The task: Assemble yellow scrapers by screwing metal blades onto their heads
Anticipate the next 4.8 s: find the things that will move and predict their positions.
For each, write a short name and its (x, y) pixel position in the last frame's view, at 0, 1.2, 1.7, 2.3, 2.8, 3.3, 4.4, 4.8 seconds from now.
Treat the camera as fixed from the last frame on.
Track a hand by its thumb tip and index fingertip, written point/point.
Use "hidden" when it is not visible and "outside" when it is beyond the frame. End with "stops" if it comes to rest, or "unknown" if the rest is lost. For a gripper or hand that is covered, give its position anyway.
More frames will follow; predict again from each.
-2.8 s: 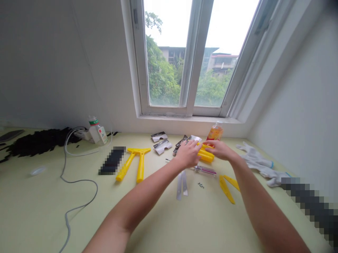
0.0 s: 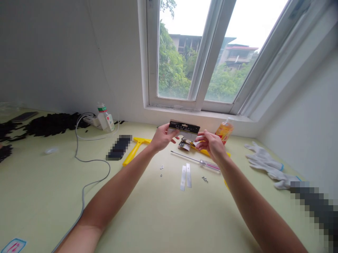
black and white card sleeve: (184, 129) (176, 124) (177, 124) (178, 125) (178, 124) (166, 138) stops
metal scraper blade: (183, 178) (182, 183) (182, 180) (177, 181) (174, 182) (174, 185) (196, 143) (193, 140)
yellow scraper handle: (146, 144) (146, 144) (146, 144) (146, 144) (146, 144) (146, 144) (174, 153) (184, 161)
left hand: (180, 130)/(178, 128) (176, 125)/(172, 125) (177, 126)/(173, 126) (176, 126)/(173, 126) (173, 125)/(172, 125) (158, 130)/(154, 127) (178, 150)/(182, 140) (187, 158)/(193, 148)
right hand: (200, 131)/(196, 137) (181, 191)/(178, 169) (181, 184)/(176, 165) (174, 184)/(173, 171) (169, 191)/(169, 177) (172, 195)/(168, 178) (194, 147)/(196, 140) (195, 145)/(198, 135)

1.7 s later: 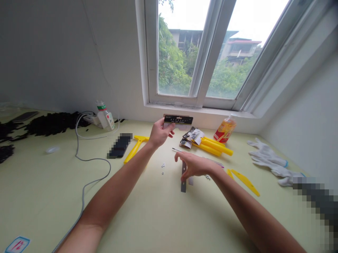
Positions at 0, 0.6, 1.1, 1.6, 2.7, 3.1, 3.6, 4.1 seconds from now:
black and white card sleeve: (178, 122) (179, 122) (179, 121) (167, 136) stops
metal scraper blade: (184, 178) (179, 179) (175, 180) (176, 183) (198, 140) (194, 137) (195, 141) (198, 151)
yellow scraper handle: (146, 141) (146, 141) (146, 141) (146, 141) (174, 151) (181, 159) (183, 162) (179, 165)
left hand: (178, 123)/(174, 124) (177, 124)/(174, 123) (174, 122)/(173, 123) (159, 128)/(154, 125) (179, 148)/(183, 138) (188, 156)/(195, 145) (189, 160)/(197, 150) (197, 145)/(195, 152)
right hand: (183, 182)/(177, 163) (176, 183)/(174, 169) (171, 189)/(171, 175) (174, 193)/(169, 177) (196, 145)/(198, 137) (197, 143)/(199, 132) (197, 144)/(198, 137) (194, 147)/(193, 142)

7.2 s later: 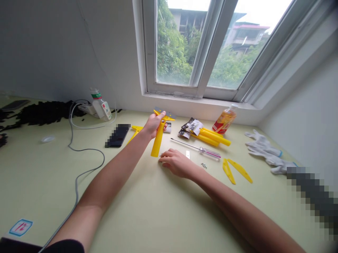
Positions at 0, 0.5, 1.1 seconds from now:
metal scraper blade: (165, 113) (167, 114) (170, 118)
small screw: (162, 163) (162, 163) (177, 155)
left hand: (168, 111)/(164, 115) (171, 112)/(166, 117) (173, 115)/(168, 118)
right hand: (163, 164)/(159, 164) (165, 162)/(164, 165) (180, 154)/(178, 157)

